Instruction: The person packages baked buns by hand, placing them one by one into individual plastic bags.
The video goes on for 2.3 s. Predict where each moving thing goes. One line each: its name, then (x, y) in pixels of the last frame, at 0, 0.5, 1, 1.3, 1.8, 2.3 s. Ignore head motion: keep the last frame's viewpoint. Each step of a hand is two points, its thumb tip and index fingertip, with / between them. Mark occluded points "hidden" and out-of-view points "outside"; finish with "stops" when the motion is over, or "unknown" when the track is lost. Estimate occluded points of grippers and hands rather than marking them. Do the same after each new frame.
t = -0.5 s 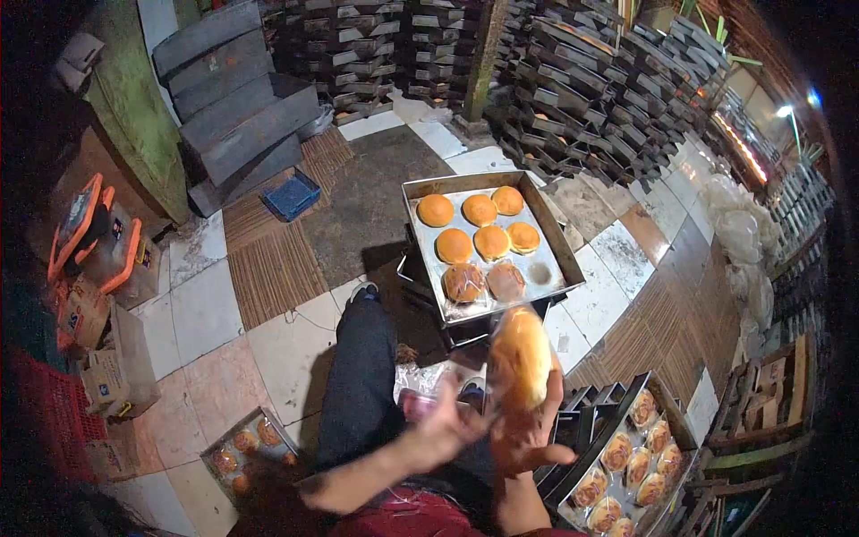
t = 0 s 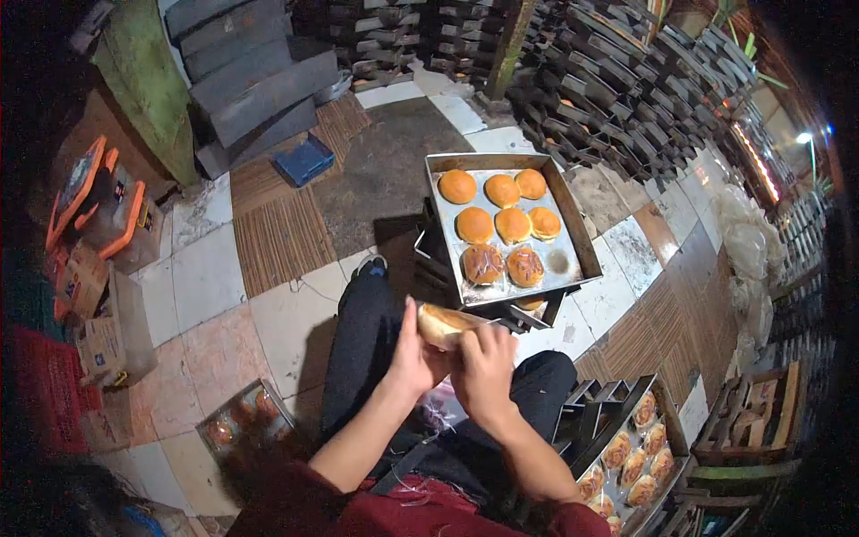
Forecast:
golden bun in a clear plastic bag: (448, 326) (415, 289) (514, 324) (371, 377) (400, 393) (399, 353)
left hand: (408, 299)/(453, 311) (355, 261)/(403, 238) (469, 401)/(499, 396) (356, 415)/(366, 406) (387, 384)/(384, 381) (350, 358)/(353, 358)
right hand: (444, 371)/(449, 361) (455, 388)/(468, 380) (499, 364)/(534, 294) (399, 398)/(412, 367) (426, 381)/(428, 382) (440, 360)/(443, 363)

